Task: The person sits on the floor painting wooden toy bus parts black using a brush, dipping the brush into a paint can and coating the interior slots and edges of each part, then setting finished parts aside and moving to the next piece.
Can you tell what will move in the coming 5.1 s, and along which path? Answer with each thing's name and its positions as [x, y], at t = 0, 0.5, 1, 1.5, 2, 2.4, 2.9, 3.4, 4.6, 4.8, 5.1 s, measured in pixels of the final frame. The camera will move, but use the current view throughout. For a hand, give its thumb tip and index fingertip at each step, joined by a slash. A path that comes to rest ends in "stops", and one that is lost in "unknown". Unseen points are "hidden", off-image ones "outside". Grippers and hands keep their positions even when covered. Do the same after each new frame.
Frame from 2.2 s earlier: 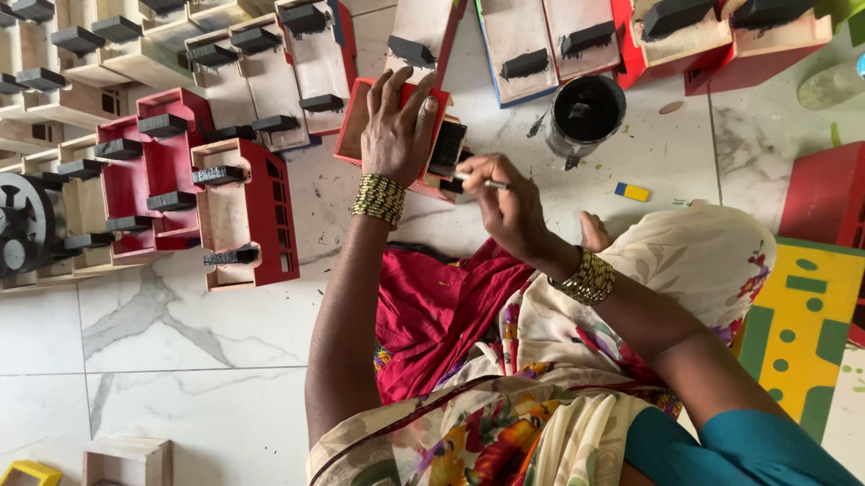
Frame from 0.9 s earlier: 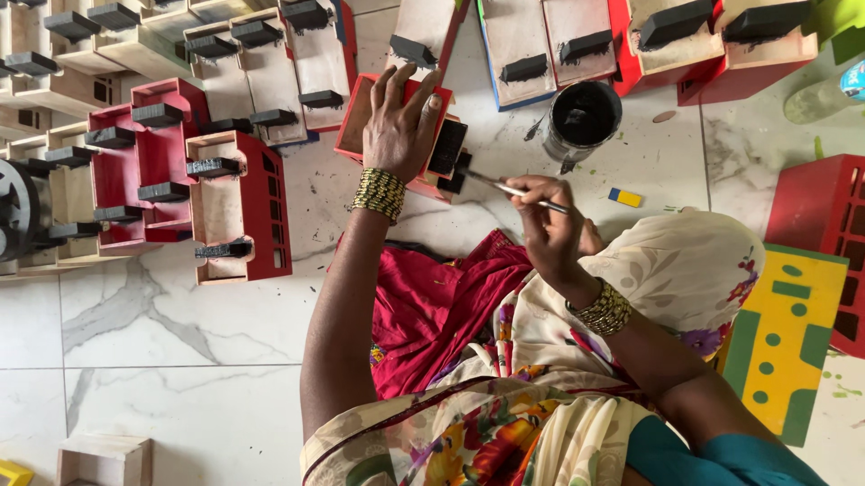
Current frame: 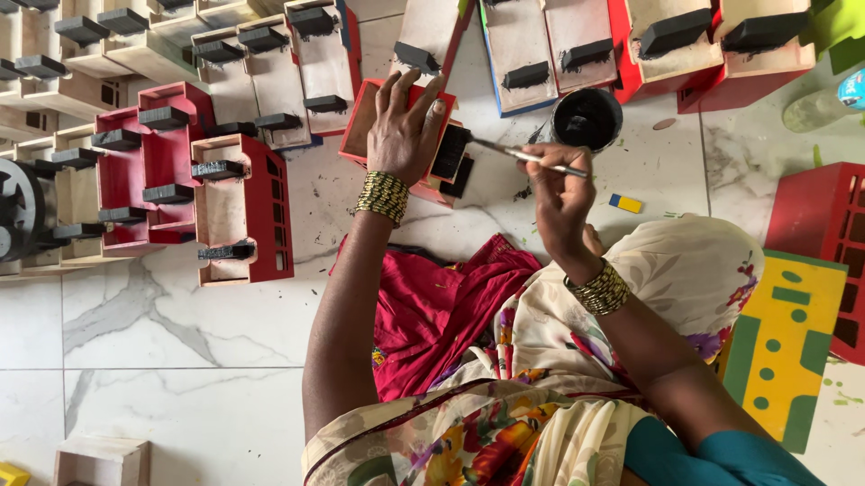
thin paintbrush: [527, 158] [499, 185] [514, 127] [519, 132] [501, 144] [491, 184] [558, 164] [544, 183] [625, 109] [602, 110] [625, 114]
red wooden toy bus with black axle blocks: [406, 140] [402, 140] [402, 138] [405, 140] [413, 137] [412, 135] [426, 144] [440, 143] [429, 132] stops
left hand: [441, 104]/[439, 80] [440, 104]/[439, 79] [440, 105]/[438, 78] [440, 105]/[440, 80] [437, 98]/[428, 66] [438, 97]/[432, 72] [447, 103]/[440, 75] [458, 106]/[447, 75] [450, 101]/[437, 69] stops
right hand: [533, 164]/[545, 162] [499, 186]/[502, 190] [522, 128]/[525, 131] [521, 135]/[533, 136] [504, 144]/[508, 145] [488, 185]/[488, 187] [563, 175]/[581, 171] [549, 195]/[544, 187] [625, 110]/[628, 105] [609, 104]/[604, 107] [605, 107]/[601, 105]

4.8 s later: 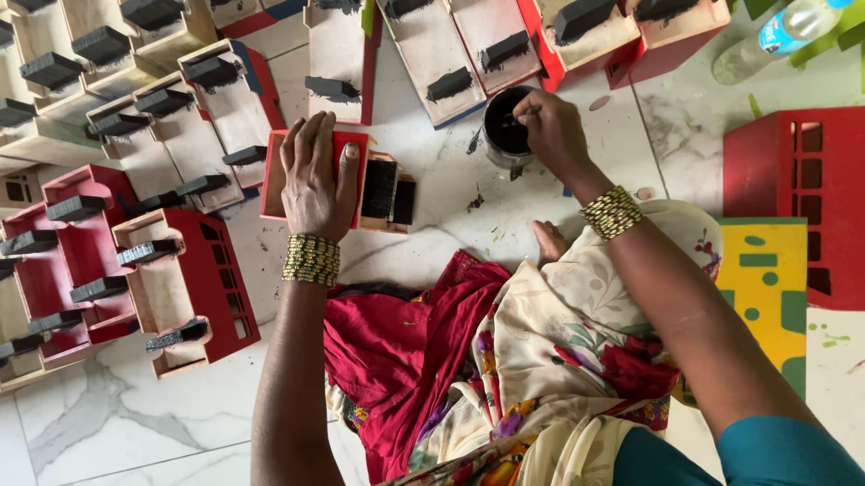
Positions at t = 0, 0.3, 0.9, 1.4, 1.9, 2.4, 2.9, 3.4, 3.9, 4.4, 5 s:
thin paintbrush: [524, 117] [548, 118] [598, 118] [480, 208] [470, 217] [467, 217] [456, 229] [452, 218] [452, 244] stops
red wooden toy bus with black axle blocks: [335, 181] [333, 184] [340, 205] [336, 202] [336, 200] [333, 201] [330, 202] stops
left hand: [350, 146]/[329, 113] [349, 147]/[327, 115] [360, 163]/[332, 129] [355, 160]/[330, 129] [354, 158]/[329, 127] stops
right hand: [529, 111]/[525, 114] [526, 115]/[521, 114] [621, 111]/[630, 99] [509, 218]/[521, 216] [490, 228]/[504, 226] [487, 232]/[502, 231] [475, 238]/[489, 236] [469, 224]/[482, 224] [465, 251]/[478, 249] [475, 259]/[488, 259] [466, 252]/[477, 251]

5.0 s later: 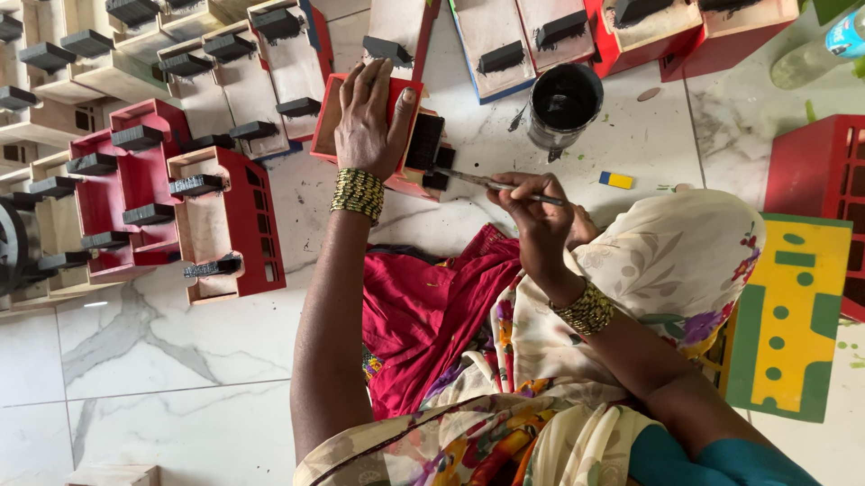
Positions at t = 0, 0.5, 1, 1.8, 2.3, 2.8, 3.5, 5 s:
thin paintbrush: [499, 185] [515, 159] [513, 151] [495, 181] [495, 166] [516, 129] [517, 133] [456, 174]
right hand: [507, 194]/[518, 194] [524, 168]/[537, 169] [526, 160]/[536, 162] [513, 182]/[523, 177] [513, 173]/[522, 173] [528, 135]/[541, 135] [528, 143]/[540, 143] [455, 175]/[458, 181]

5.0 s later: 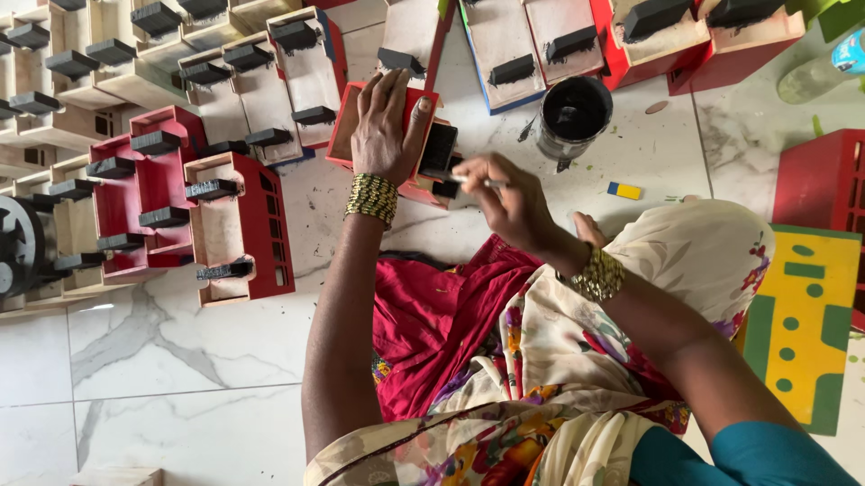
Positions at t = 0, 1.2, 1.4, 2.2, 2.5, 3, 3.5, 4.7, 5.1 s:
thin paintbrush: [473, 180] [508, 196] [583, 144] [584, 98] [623, 105] [640, 123] [639, 146] [473, 241] [455, 228]
red wooden toy bus with black axle blocks: [391, 140] [398, 145] [398, 145] [397, 139] [401, 152] [392, 166] [388, 175] [385, 168] [393, 161]
left hand: [428, 101]/[404, 72] [431, 105]/[408, 76] [431, 105]/[407, 76] [430, 101]/[406, 71] [433, 109]/[409, 80] [429, 118]/[407, 91] [426, 125]/[402, 97] [412, 115]/[398, 89] [420, 111]/[402, 84]
right hand: [471, 181]/[475, 186] [518, 201]/[526, 200] [584, 152]/[590, 152] [583, 112]/[574, 115] [629, 99]/[637, 94] [657, 123]/[667, 114] [652, 146]/[649, 139] [495, 268]/[492, 250] [473, 254]/[470, 235]

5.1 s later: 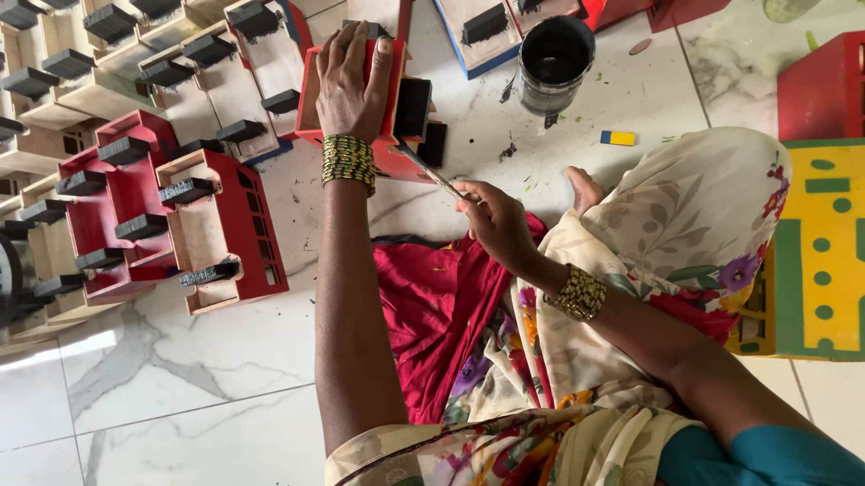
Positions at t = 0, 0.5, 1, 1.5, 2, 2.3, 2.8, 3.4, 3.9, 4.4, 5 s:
right hand: [463, 205]/[458, 186] [458, 208]/[454, 192] [464, 209]/[458, 193] [472, 207]/[465, 192] [479, 209]/[471, 196] [466, 219]/[459, 205] [464, 219]/[461, 206] [464, 218]/[458, 208] [450, 203]/[447, 193] [451, 201]/[448, 192] [477, 211]/[470, 206]

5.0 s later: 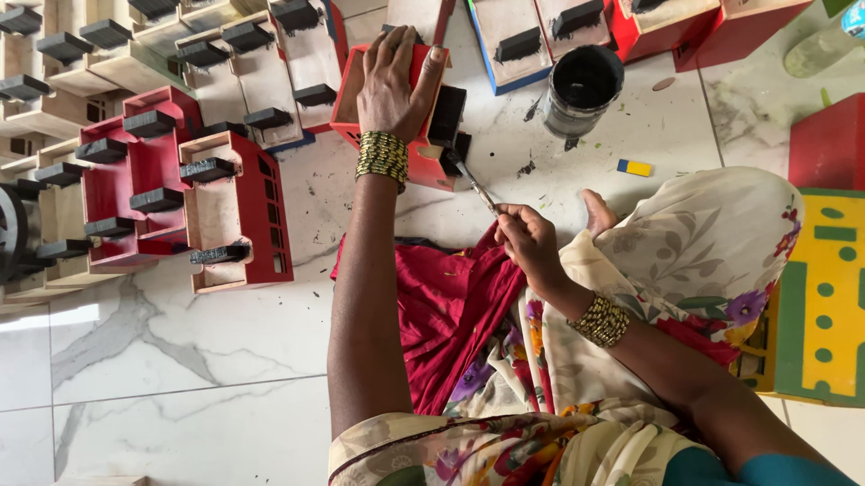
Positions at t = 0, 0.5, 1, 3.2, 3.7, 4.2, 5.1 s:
thin paintbrush: [482, 193] [501, 185] [516, 180] [451, 188] [491, 179] [492, 174] [477, 143]
red wooden toy bus with black axle blocks: [396, 116] [400, 112] [418, 98] [379, 137] [378, 137] [382, 119] [387, 113]
left hand: [437, 54]/[410, 30] [442, 53]/[414, 26] [435, 40]/[419, 21] [417, 67]/[398, 43] [418, 66]/[399, 49] [428, 58]/[405, 34] [429, 49]/[404, 28]
right hand: [502, 218]/[495, 213] [525, 210]/[513, 203] [529, 207]/[532, 195] [468, 208]/[469, 195] [509, 205]/[510, 191] [515, 196]/[514, 181] [509, 153]/[488, 141]

